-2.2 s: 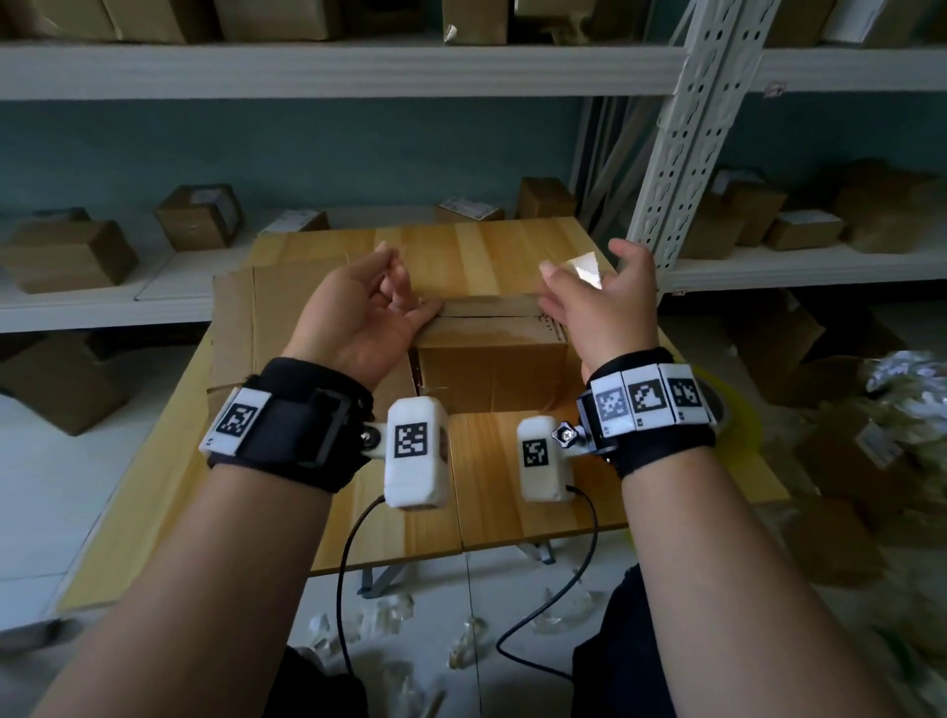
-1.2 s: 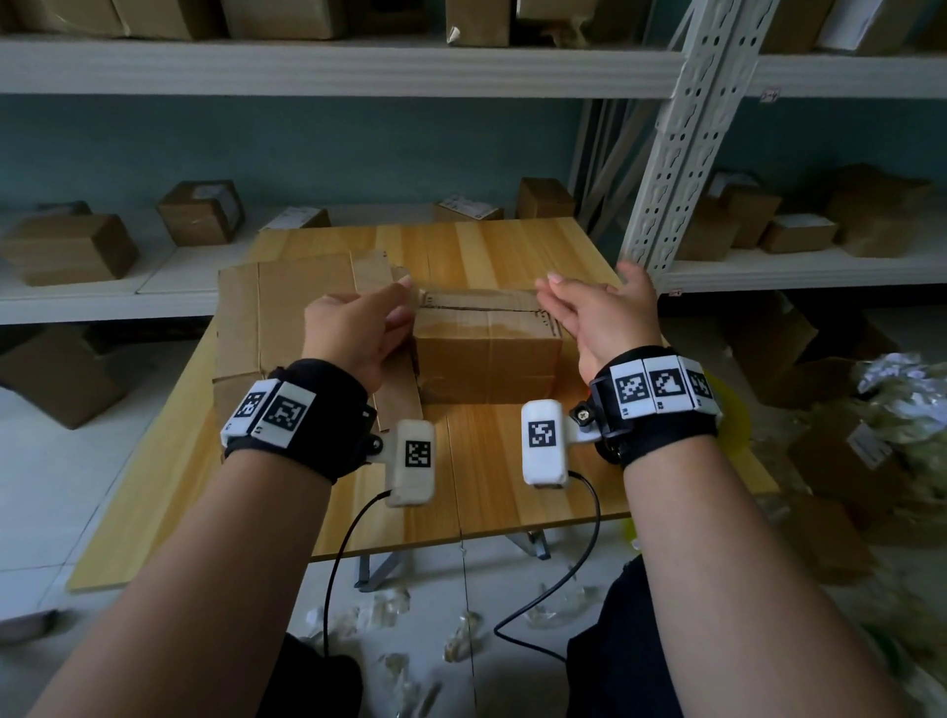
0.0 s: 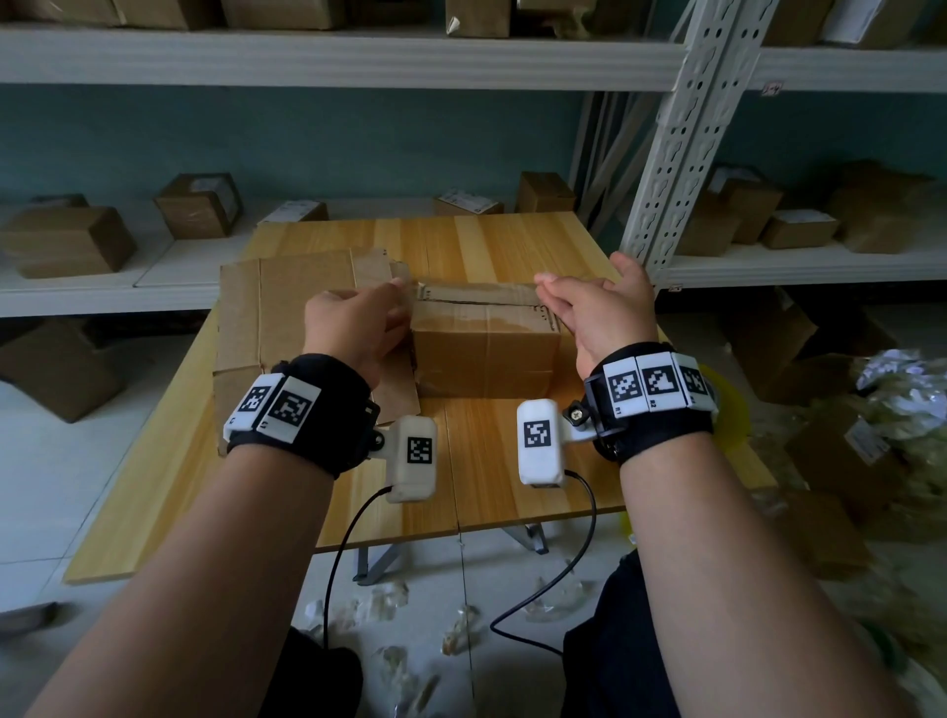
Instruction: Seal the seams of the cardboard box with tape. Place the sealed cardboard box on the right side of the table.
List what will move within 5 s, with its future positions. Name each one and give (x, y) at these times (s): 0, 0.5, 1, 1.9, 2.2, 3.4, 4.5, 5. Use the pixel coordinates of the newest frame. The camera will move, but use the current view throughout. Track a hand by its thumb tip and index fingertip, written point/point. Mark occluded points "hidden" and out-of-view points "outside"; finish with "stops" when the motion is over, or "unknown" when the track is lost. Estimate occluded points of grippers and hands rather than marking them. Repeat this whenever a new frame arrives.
small brown cardboard box: (484, 340) (485, 340) (492, 345) (501, 355) (506, 357) (509, 391) stops
orange tape dispenser with tape roll: (728, 406) (728, 406) (728, 406) (728, 406) (728, 406) (728, 406) (728, 406) (574, 318)
strip of clear tape: (476, 293) (479, 296) (484, 300) (489, 309) (492, 309) (510, 309) (532, 313) hidden
left hand: (399, 278)/(380, 287) (413, 293)/(416, 311) (406, 331)/(405, 299) (489, 365)/(433, 303) (489, 360)/(460, 304) (493, 377)/(472, 342) stops
right hand: (543, 280)/(611, 254) (544, 279)/(625, 255) (548, 278)/(624, 260) (569, 267)/(605, 249) (571, 269)/(591, 246) (554, 233)/(584, 185) (577, 276)/(599, 254) (565, 273)/(583, 244)

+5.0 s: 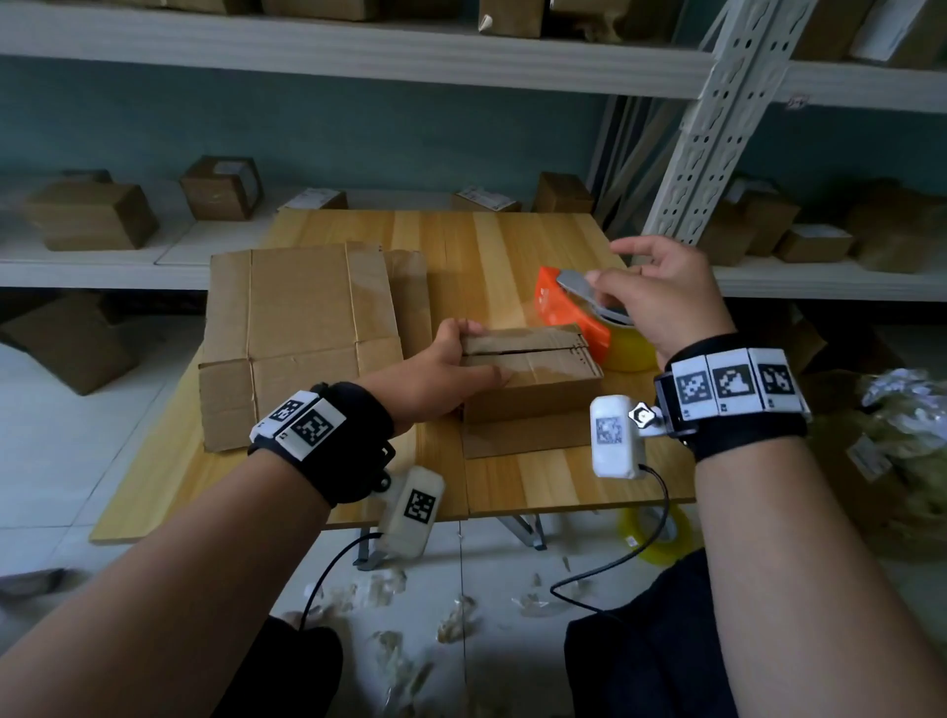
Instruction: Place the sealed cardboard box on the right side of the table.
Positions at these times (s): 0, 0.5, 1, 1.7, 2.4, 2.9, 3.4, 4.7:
small brown cardboard box: (528, 388) (535, 396) (537, 397) (538, 395) (545, 396) (544, 396) (543, 396) (526, 310)
orange tape dispenser with tape roll: (592, 317) (595, 312) (592, 289) (620, 281) stops
left hand: (506, 373)/(488, 335) (512, 384)/(497, 344) (512, 385)/(497, 344) (517, 381)/(499, 344) (522, 386)/(499, 352) (527, 389)/(501, 348) (529, 388)/(501, 346) (459, 254)/(488, 285)
right hand: (586, 273)/(605, 245) (607, 328)/(619, 304) (590, 300)/(603, 278) (584, 239)/(617, 210) (620, 306)/(660, 276) (611, 334)/(643, 306) (610, 350)/(637, 325) (631, 273)/(666, 255)

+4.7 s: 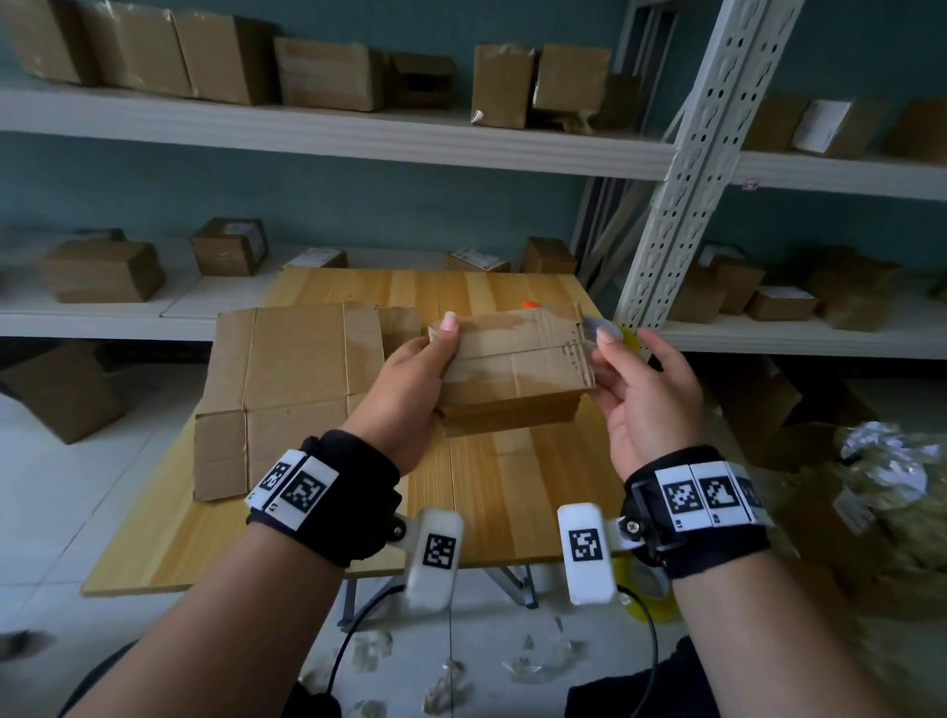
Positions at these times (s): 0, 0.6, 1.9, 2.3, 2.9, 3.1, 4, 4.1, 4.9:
small brown cardboard box: (512, 367) (484, 367) (488, 367) (491, 366) (484, 364) (484, 364) (493, 359) stops
left hand: (451, 317)/(477, 344) (436, 304)/(441, 335) (435, 305)/(443, 334) (430, 305)/(443, 333) (422, 306)/(441, 332) (421, 305)/(446, 331) (430, 302)/(452, 326) (430, 303)/(452, 326) (435, 304)/(459, 324)
right hand: (605, 335)/(636, 319) (579, 341)/(584, 328) (590, 340)/(578, 342) (590, 343)/(583, 345) (574, 342)/(564, 335) (573, 345)/(566, 337) (577, 350)/(572, 344) stops

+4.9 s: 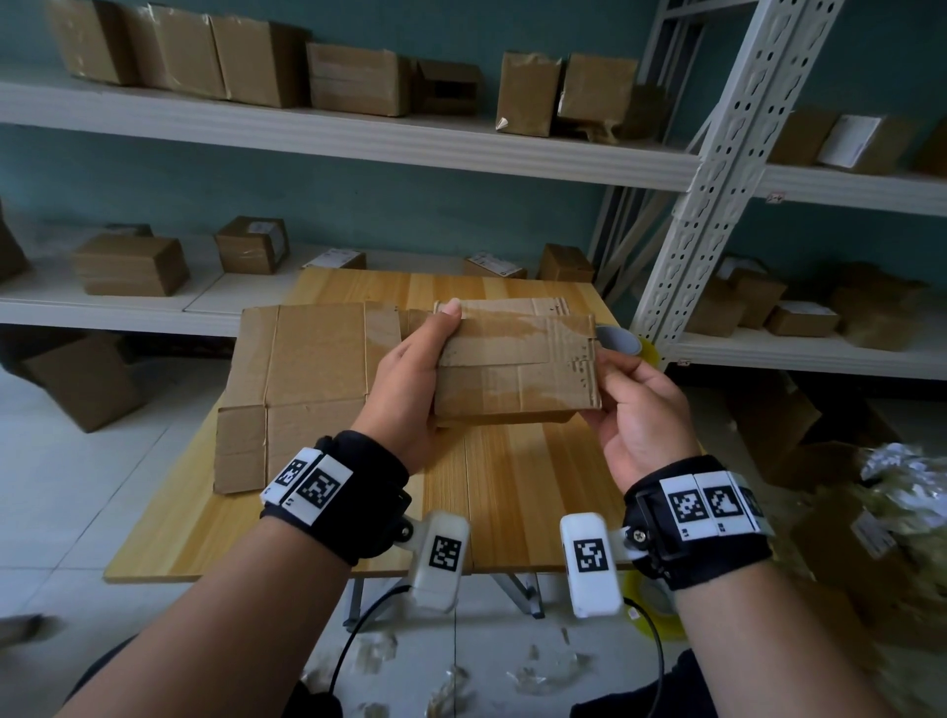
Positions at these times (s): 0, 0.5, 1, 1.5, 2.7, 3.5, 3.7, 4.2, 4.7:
small brown cardboard box: (516, 363) (510, 366) (518, 361) (526, 359) (529, 365) (519, 368) (526, 374) (556, 356) (543, 349)
left hand: (459, 307)/(480, 328) (448, 307)/(484, 336) (447, 303)/(483, 337) (461, 293)/(476, 316) (487, 305)/(520, 326) (475, 341)/(513, 330) (485, 349)/(525, 339) (475, 311)/(440, 293) (477, 312)/(482, 299)
right hand: (598, 363)/(594, 353) (600, 352)/(600, 357) (610, 335)/(584, 335) (581, 335)/(595, 341) (564, 348)/(579, 322) (570, 340)/(569, 321) (587, 338)/(581, 319) (620, 317)/(620, 307) (606, 326)/(601, 312)

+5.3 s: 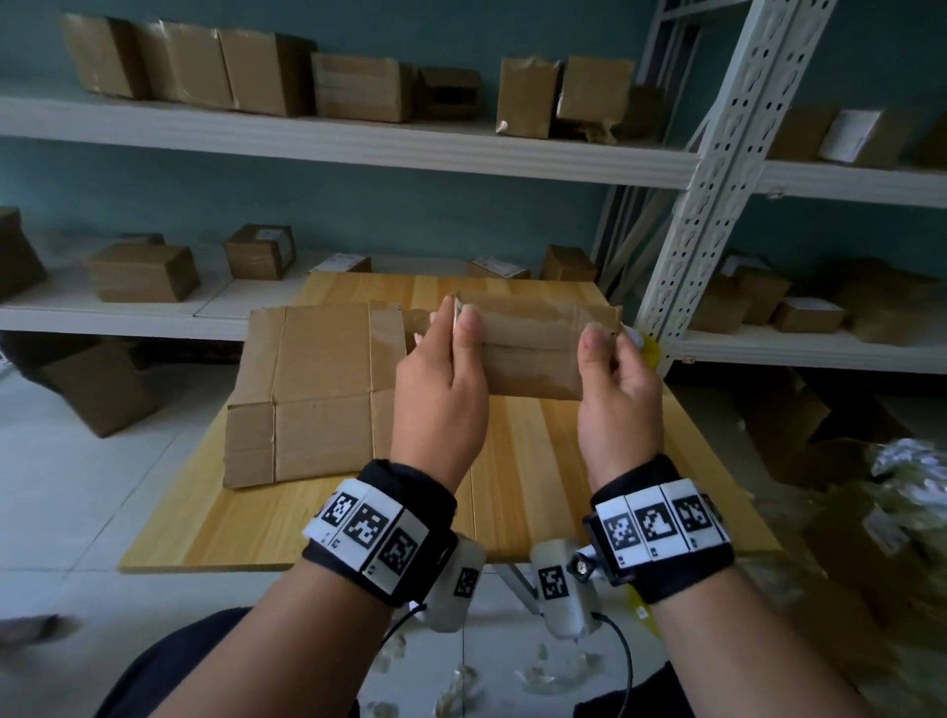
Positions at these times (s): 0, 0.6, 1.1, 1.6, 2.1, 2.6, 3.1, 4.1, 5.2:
small brown cardboard box: (533, 346) (536, 325) (563, 306) (534, 315) (553, 320) (546, 312) (543, 314) (549, 322) (533, 316)
left hand: (471, 305)/(470, 321) (442, 296)/(482, 310) (529, 322)/(468, 268) (451, 292)/(452, 277) (469, 297)/(471, 293) (494, 305)/(463, 278) (504, 303)/(475, 279) (521, 314)/(480, 296) (457, 302)/(457, 289)
right hand: (597, 325)/(580, 326) (602, 310)/(606, 299) (572, 322)/(621, 284) (619, 308)/(585, 316) (647, 303)/(620, 302) (597, 312)/(584, 327) (556, 324)/(578, 325) (578, 317)/(607, 296) (589, 331)/(607, 313)

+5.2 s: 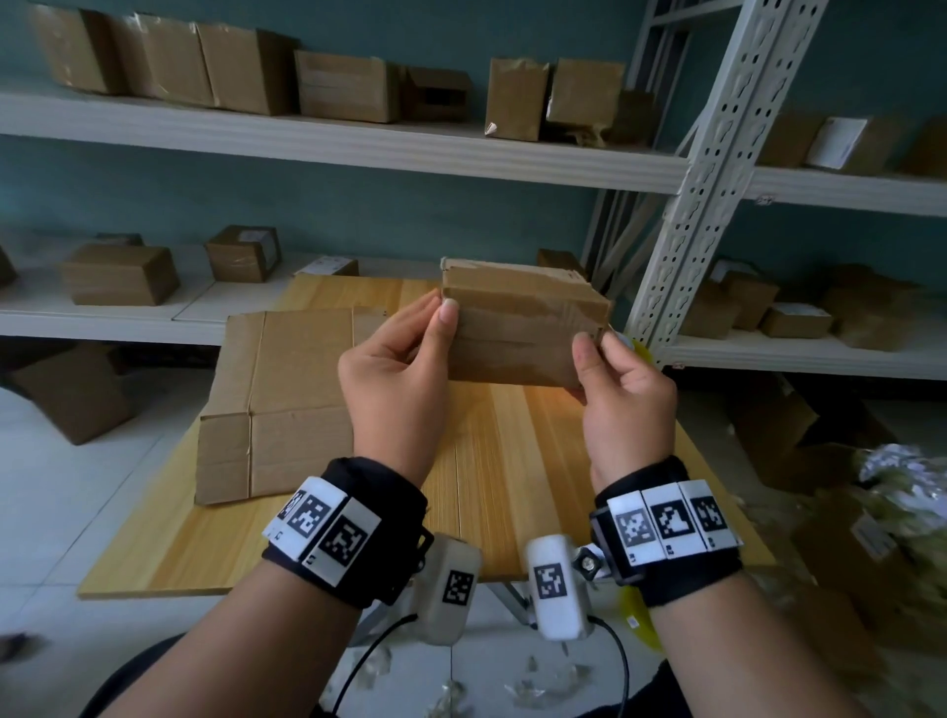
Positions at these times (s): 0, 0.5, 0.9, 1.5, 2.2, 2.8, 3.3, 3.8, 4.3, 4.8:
small brown cardboard box: (522, 324) (514, 323) (517, 325) (535, 320) (533, 307) (526, 297) (533, 293) (517, 313) (529, 320) (527, 338)
left hand: (442, 310)/(442, 296) (434, 315)/(428, 298) (443, 315)/(443, 306) (487, 340)/(503, 307) (433, 303)/(476, 306) (442, 296)/(476, 310) (443, 291)/(475, 315) (434, 314)/(457, 334) (383, 285)/(476, 332) (418, 301)/(469, 332)
right hand: (580, 340)/(598, 321) (581, 337)/(599, 323) (577, 347)/(592, 335) (645, 322)/(546, 353) (596, 329)/(599, 312) (610, 334)/(580, 320) (597, 348)/(577, 331) (623, 322)/(579, 321) (611, 321)/(603, 310) (627, 307)/(583, 325)

